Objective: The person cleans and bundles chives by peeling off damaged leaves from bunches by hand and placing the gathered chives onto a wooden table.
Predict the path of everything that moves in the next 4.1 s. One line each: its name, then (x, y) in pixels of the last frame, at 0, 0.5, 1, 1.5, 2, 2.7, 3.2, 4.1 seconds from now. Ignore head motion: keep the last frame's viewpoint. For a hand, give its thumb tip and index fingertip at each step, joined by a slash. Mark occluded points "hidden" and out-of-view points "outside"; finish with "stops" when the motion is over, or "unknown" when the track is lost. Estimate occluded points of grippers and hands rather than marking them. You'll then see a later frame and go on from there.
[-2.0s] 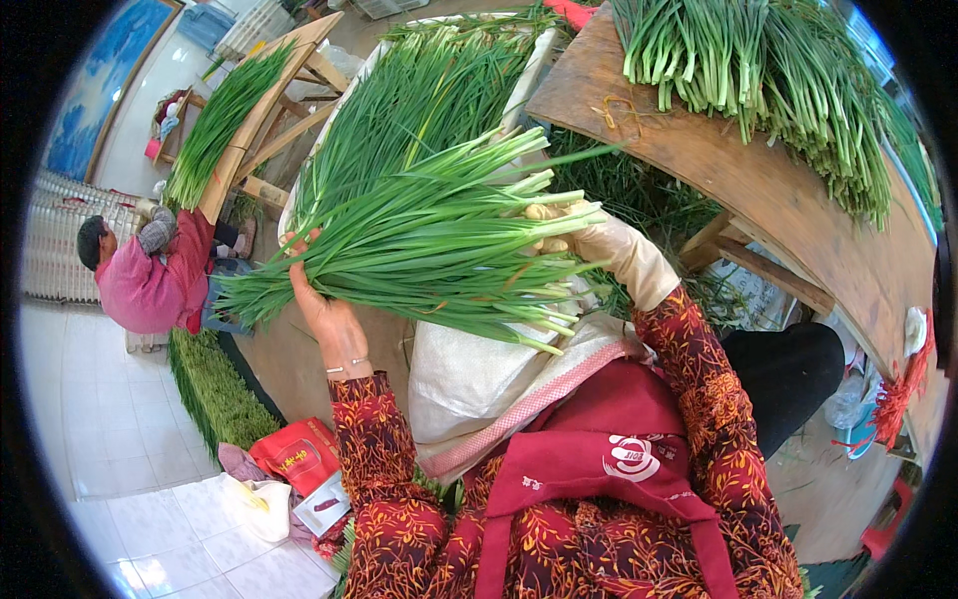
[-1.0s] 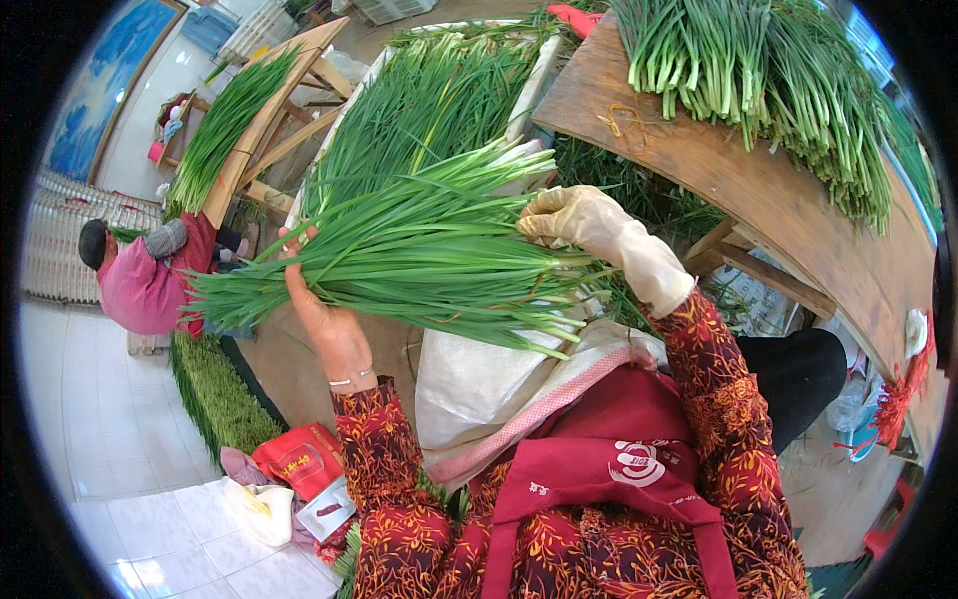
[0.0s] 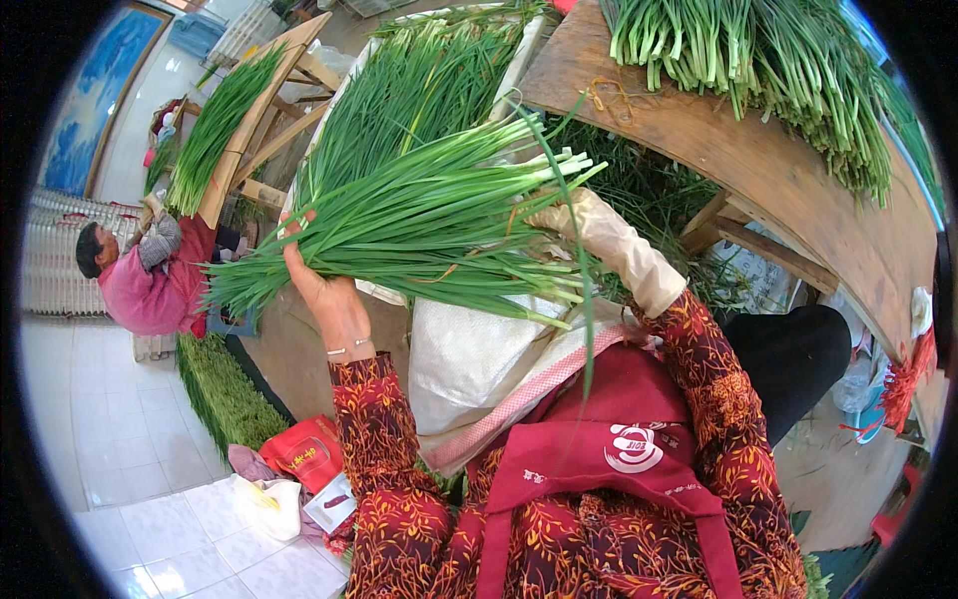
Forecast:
left hand: (289, 234)/(289, 212) (301, 231)/(298, 216) (291, 263)/(281, 234) (296, 274)/(293, 251) (305, 267)/(297, 248) (312, 262)/(302, 241) (294, 256)/(291, 233) (297, 259)/(299, 236)
right hand: (524, 227)/(509, 226) (666, 206)/(668, 214) (507, 228)/(542, 228) (669, 255)/(684, 239) (615, 231)/(607, 223) (685, 231)/(685, 233) (514, 261)/(516, 243) (532, 247)/(522, 243)

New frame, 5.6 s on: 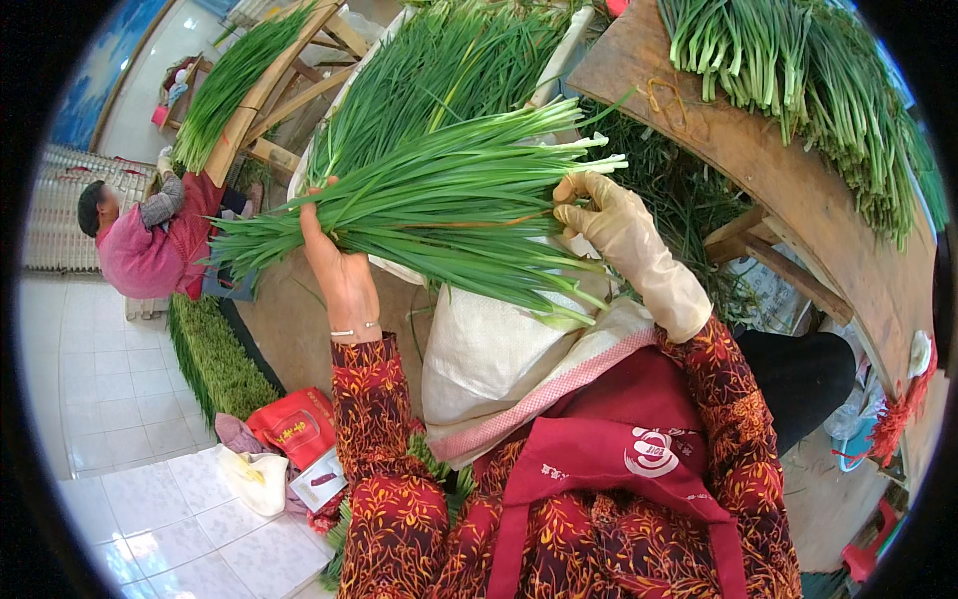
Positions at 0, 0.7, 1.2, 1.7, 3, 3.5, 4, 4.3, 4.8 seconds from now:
left hand: (309, 198)/(317, 186) (307, 212)/(320, 192) (313, 213)/(322, 194) (305, 216)/(317, 194) (312, 233)/(322, 215) (315, 241)/(310, 210) (323, 239)/(321, 213) (314, 238)/(319, 211) (310, 238)/(320, 208)
right hand: (562, 213)/(563, 202) (624, 160)/(608, 166) (645, 230)/(632, 227) (595, 251)/(605, 267) (587, 273)/(573, 271) (584, 286)/(585, 293) (605, 285)/(605, 283) (591, 288)/(583, 294) (635, 264)/(622, 259)

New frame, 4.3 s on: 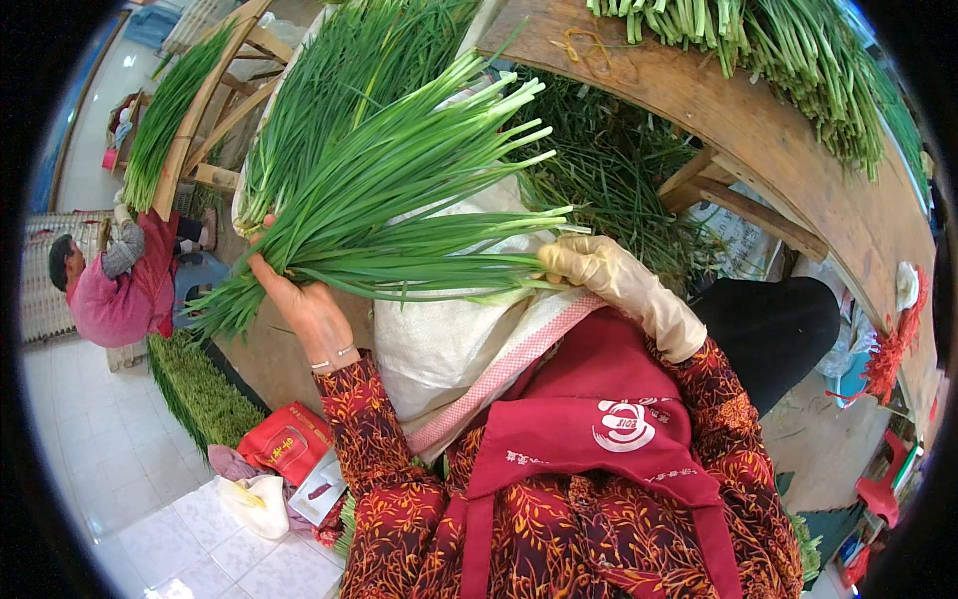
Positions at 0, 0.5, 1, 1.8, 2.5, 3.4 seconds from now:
right hand: (545, 257)/(539, 264) (589, 225)/(575, 222) (623, 231)/(605, 223) (589, 207)/(584, 212) (658, 219)/(666, 212) (617, 270)/(621, 258)

